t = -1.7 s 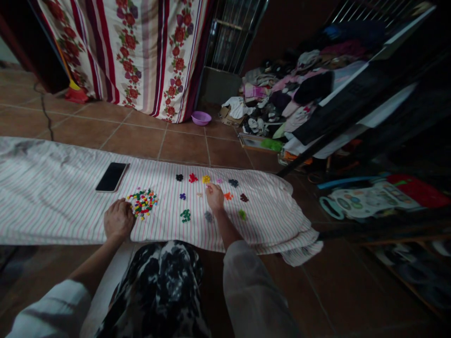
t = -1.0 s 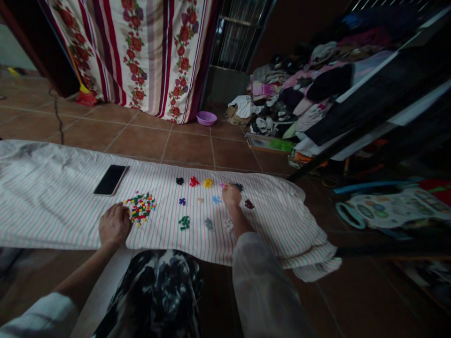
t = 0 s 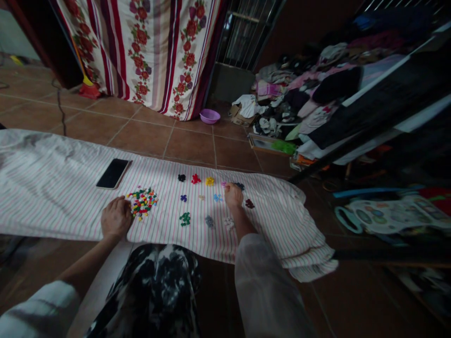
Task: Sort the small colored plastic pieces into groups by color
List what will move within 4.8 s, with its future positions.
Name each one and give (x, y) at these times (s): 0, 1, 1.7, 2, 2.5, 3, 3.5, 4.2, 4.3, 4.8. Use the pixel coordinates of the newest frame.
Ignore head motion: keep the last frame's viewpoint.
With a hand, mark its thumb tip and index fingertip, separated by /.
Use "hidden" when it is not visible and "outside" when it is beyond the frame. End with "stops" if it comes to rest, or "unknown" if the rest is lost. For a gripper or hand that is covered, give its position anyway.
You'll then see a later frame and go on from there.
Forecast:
small pink plastic piece: hidden hidden (142, 192) (142, 193) (144, 192) (164, 191) (196, 186) (226, 186) stops
right hand: (228, 188)/(225, 187) (164, 196)/(161, 196) (142, 194)/(143, 195) (141, 195)/(143, 194) (146, 193)/(145, 191) (166, 193)/(164, 191) (198, 193)/(194, 189) (227, 191)/(224, 186) stops

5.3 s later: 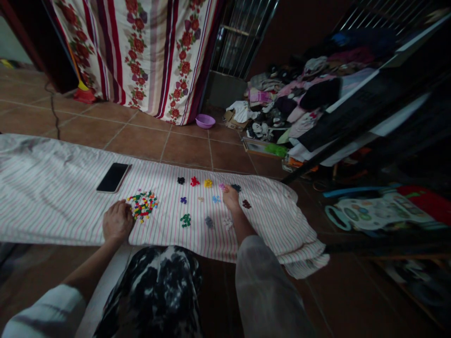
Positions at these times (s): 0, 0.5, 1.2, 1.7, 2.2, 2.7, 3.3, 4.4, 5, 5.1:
small dark blue plastic piece: hidden hidden hidden hidden hidden (136, 204) (172, 194) (186, 198) stops
right hand: (226, 192)/(222, 186) (224, 191)/(220, 187) (168, 201)/(161, 201) (140, 206)/(135, 208) (138, 204)/(137, 208) (137, 204)/(135, 204) (173, 196)/(170, 194) (191, 200)/(185, 198) stops

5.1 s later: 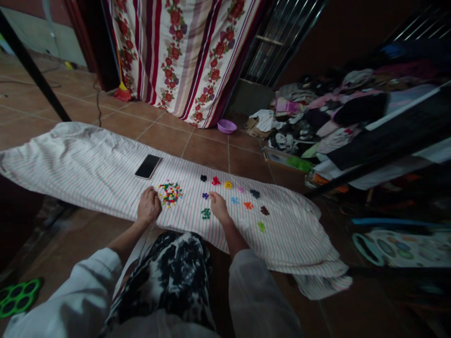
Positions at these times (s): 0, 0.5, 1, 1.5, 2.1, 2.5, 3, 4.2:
left hand: (156, 197)/(158, 194) (164, 210)/(156, 197) (162, 220)/(161, 205) (161, 221)/(166, 208) (158, 218)/(166, 209) (159, 218)/(164, 209) (158, 217)/(163, 211) (156, 196)/(155, 195)
right hand: (213, 199)/(208, 194) (198, 207)/(192, 203) (186, 218)/(179, 215) (183, 219)/(176, 216) (171, 205)/(166, 204) (169, 201)/(168, 201) (167, 200)/(167, 199) unknown

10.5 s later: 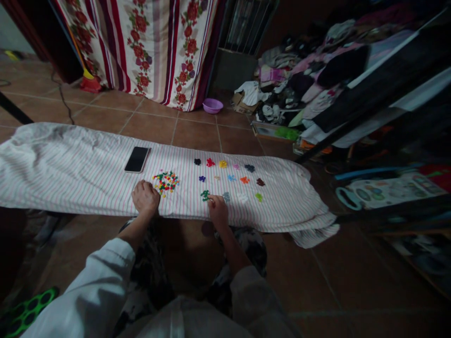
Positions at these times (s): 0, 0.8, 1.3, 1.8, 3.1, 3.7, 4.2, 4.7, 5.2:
small lime green plastic piece: hidden hidden hidden hidden (166, 185) (196, 187) (256, 197) (262, 199) hidden
left hand: (151, 188)/(151, 185) (151, 187)/(151, 185) (151, 188)/(151, 185) (150, 187)/(152, 185) (151, 186)/(151, 184) (151, 185)/(151, 184) (158, 188)/(154, 186) (166, 197)/(158, 186) (170, 196)/(152, 183)
right hand: (211, 202)/(207, 198) (211, 201)/(208, 196) (206, 200)/(202, 196) (165, 197)/(159, 194) (165, 189)/(160, 186) (197, 190)/(193, 187) (259, 200)/(256, 196) (267, 204)/(263, 198) (222, 200)/(216, 196)

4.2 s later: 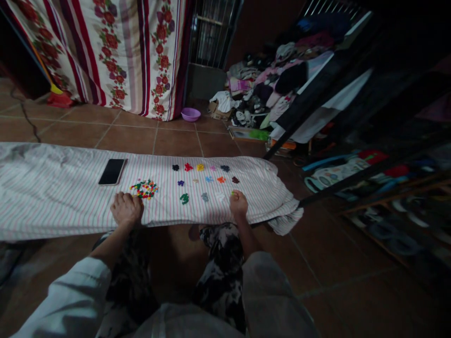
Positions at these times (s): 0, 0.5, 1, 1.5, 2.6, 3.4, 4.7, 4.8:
left hand: (136, 197)/(131, 196) (145, 205)/(136, 195) (149, 204)/(129, 193) (152, 201)/(134, 190) (160, 188)/(159, 180) (143, 187)/(145, 177) (164, 189)/(167, 188) (162, 190)/(165, 189)
right hand: (234, 196)/(232, 192) (242, 199)/(238, 194) (199, 200)/(194, 197) (163, 200)/(159, 198) stops

